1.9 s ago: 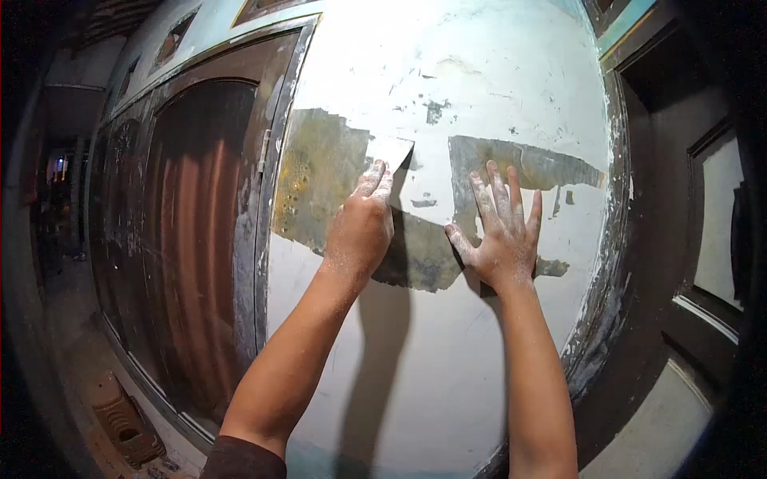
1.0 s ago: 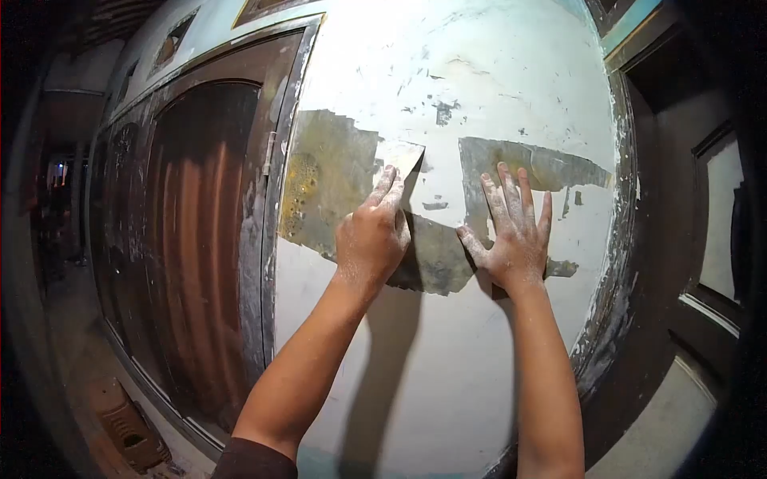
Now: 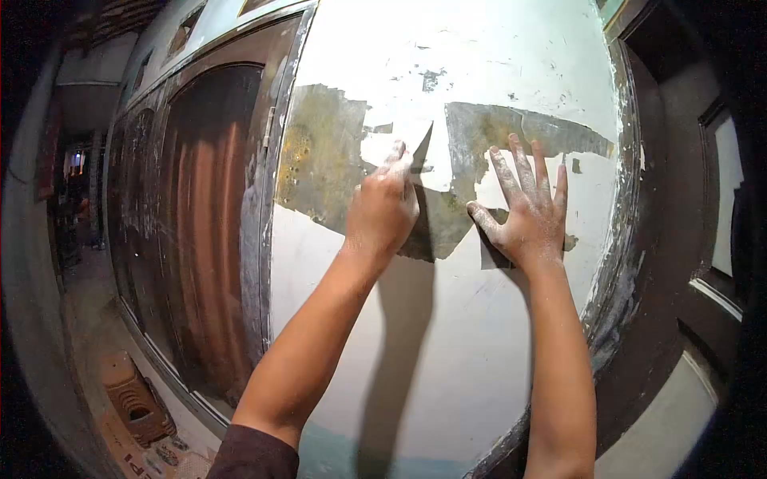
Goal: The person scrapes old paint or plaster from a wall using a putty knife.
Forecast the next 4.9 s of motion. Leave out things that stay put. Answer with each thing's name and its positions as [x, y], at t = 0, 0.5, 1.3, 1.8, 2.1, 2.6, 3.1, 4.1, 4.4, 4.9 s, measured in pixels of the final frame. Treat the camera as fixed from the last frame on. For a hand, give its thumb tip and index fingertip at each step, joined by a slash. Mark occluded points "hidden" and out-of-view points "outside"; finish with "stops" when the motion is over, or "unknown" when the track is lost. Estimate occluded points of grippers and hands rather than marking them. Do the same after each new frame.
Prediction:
putty knife with yellow handle: [406, 144] [416, 143] [414, 163] [417, 153] [421, 147] [406, 153] [382, 183] [379, 169] [379, 167] [417, 170]
left hand: [402, 175]/[406, 154] [411, 178]/[416, 156] [408, 200]/[414, 174] [409, 195]/[414, 170] [413, 189]/[417, 165] [395, 192]/[405, 169] [372, 221]/[380, 198] [376, 223]/[381, 179] [375, 221]/[381, 180] [422, 220]/[419, 180]

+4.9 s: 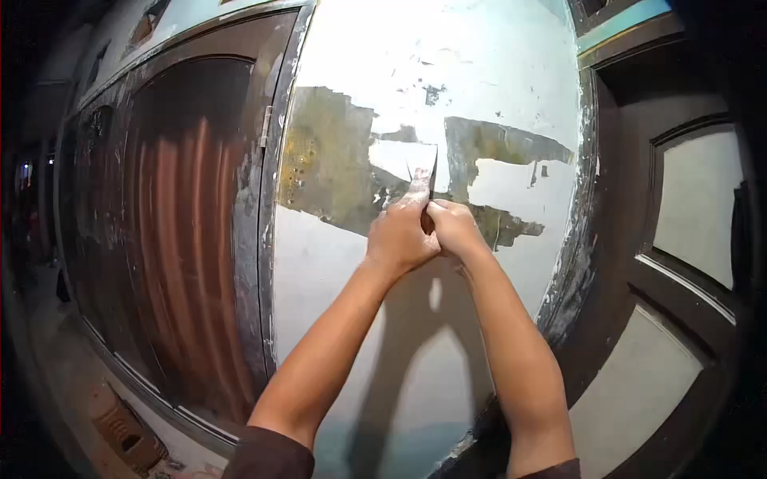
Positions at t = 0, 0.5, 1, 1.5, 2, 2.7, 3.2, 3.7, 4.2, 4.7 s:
putty knife with yellow handle: [422, 175] [439, 178] [438, 183] [440, 174] [444, 151] [438, 155] [438, 140] [429, 152] [416, 146] [409, 139]
left hand: [433, 219]/[426, 184] [351, 187]/[347, 149] [352, 186]/[350, 144] [344, 189]/[343, 152] [345, 182]/[346, 143] [342, 181]/[343, 143] [341, 181]/[343, 144] [341, 181]/[343, 142] [343, 181]/[341, 140] [340, 166]/[340, 126]
right hand: [425, 201]/[419, 216] [452, 212]/[446, 184] [435, 223]/[443, 187] [440, 218]/[447, 181] [442, 188]/[450, 159] [432, 187]/[446, 159] [428, 173]/[442, 147] [419, 184]/[436, 158] [409, 180]/[423, 154] [403, 178]/[414, 152]

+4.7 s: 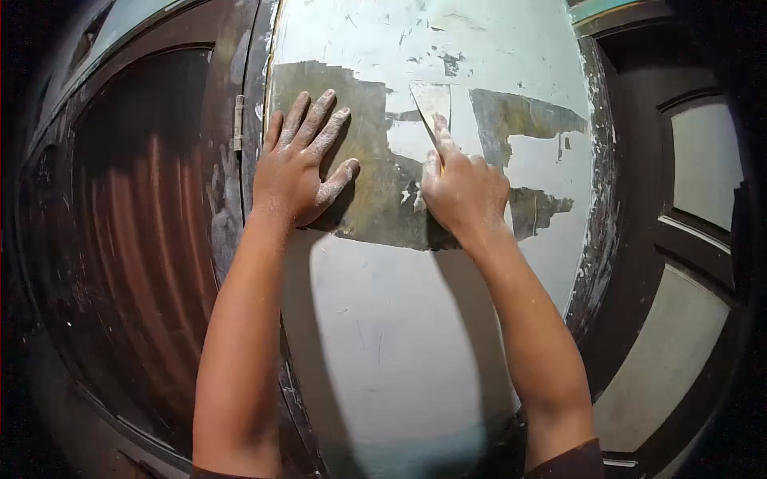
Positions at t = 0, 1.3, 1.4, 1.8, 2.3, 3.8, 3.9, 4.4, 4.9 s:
putty knife with yellow handle: [436, 117] [474, 152] [477, 167] [485, 169] [490, 172] [495, 191] [489, 168] [493, 186] [486, 194]
left hand: [350, 161]/[343, 108] [356, 178]/[344, 117] [355, 179]/[342, 117] [352, 180]/[341, 124] [353, 178]/[341, 124] [350, 185]/[340, 130] stops
right hand: [438, 166]/[440, 133] [480, 197]/[480, 160] [483, 213]/[483, 172] [492, 213]/[489, 171] [495, 209]/[493, 173] [504, 232]/[500, 191] [502, 209]/[497, 170] [503, 228]/[499, 190] [492, 233]/[488, 195]

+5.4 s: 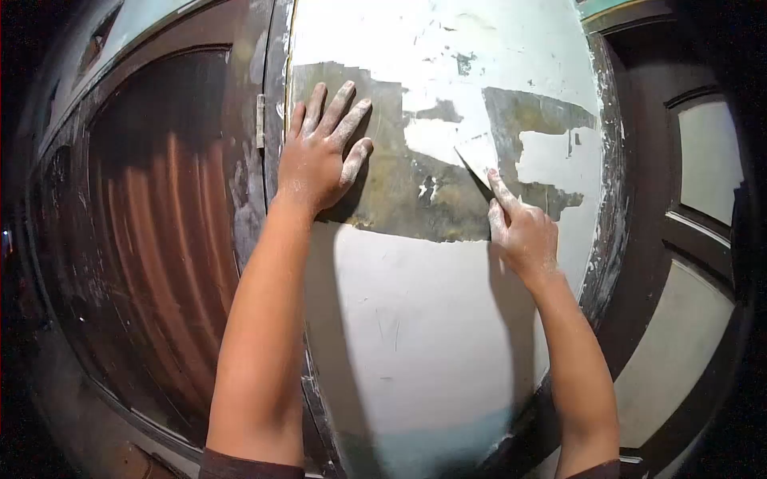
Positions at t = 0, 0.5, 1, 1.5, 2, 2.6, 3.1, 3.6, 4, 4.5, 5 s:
putty knife with yellow handle: [485, 166] [480, 186] [469, 163] [464, 184] [453, 155] [444, 151] [446, 175] [436, 154] [438, 161] [446, 155] [476, 169]
right hand: [495, 207]/[490, 170] [486, 224]/[485, 186] [477, 207]/[474, 171] [472, 230]/[470, 193] [462, 203]/[460, 166] [452, 196]/[449, 156] [451, 221]/[450, 182] [438, 199]/[442, 166] [434, 201]/[438, 174] [442, 194]/[451, 165] [476, 209]/[476, 179]

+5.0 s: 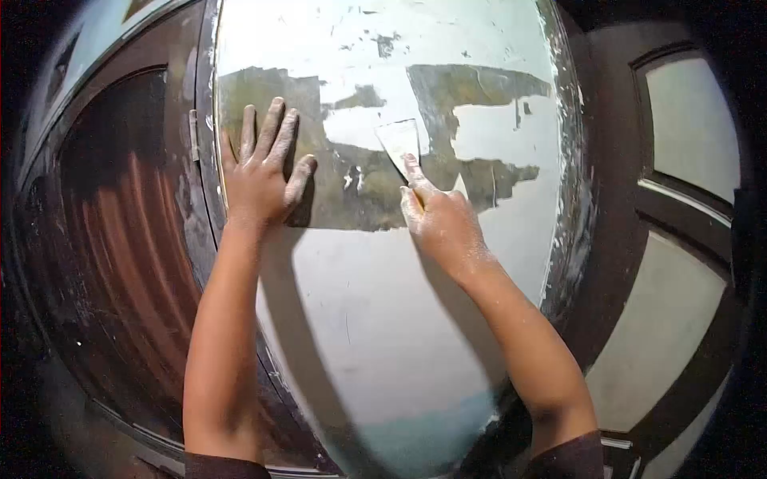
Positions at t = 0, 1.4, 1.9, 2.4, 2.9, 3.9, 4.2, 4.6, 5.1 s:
putty knife with yellow handle: [405, 152] [420, 114] [411, 98] [416, 115] [400, 96] [361, 99] [361, 109] [357, 97] [360, 140]
left hand: [305, 156]/[293, 110] [305, 166]/[285, 110] [300, 162]/[284, 112] [290, 142]/[278, 95] [285, 144]/[276, 96] [282, 137]/[276, 98] unknown
right hand: [406, 194]/[408, 162] [424, 155]/[424, 136] [411, 136]/[416, 109] [420, 154]/[421, 130] [398, 133]/[405, 118] [361, 135]/[376, 143] [362, 151]/[373, 124] [355, 134]/[368, 130] [357, 186]/[367, 145]

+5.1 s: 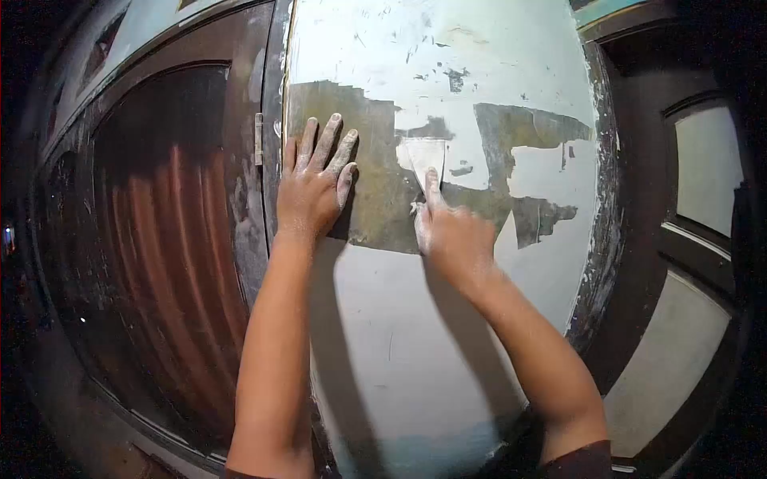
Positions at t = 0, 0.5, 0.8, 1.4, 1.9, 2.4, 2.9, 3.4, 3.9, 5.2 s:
putty knife with yellow handle: [428, 169] [465, 175] [484, 190] [480, 141] [493, 171] [494, 174] [487, 134] [491, 140] [491, 149] [475, 160]
left hand: [349, 166]/[353, 131] [357, 172]/[359, 133] [402, 179]/[401, 143] [398, 180]/[399, 145] [397, 181]/[399, 144] [399, 183]/[401, 145] [400, 185]/[400, 147] [397, 186]/[396, 149] [398, 187]/[397, 150] [392, 177]/[378, 128]
right hand: [422, 213]/[433, 174] [472, 215]/[471, 185] [490, 227]/[485, 194] [488, 176]/[483, 146] [502, 209]/[495, 183] [501, 211]/[496, 181] [504, 176]/[494, 138] [505, 183]/[499, 147] [499, 191]/[498, 154] [484, 199]/[481, 159]

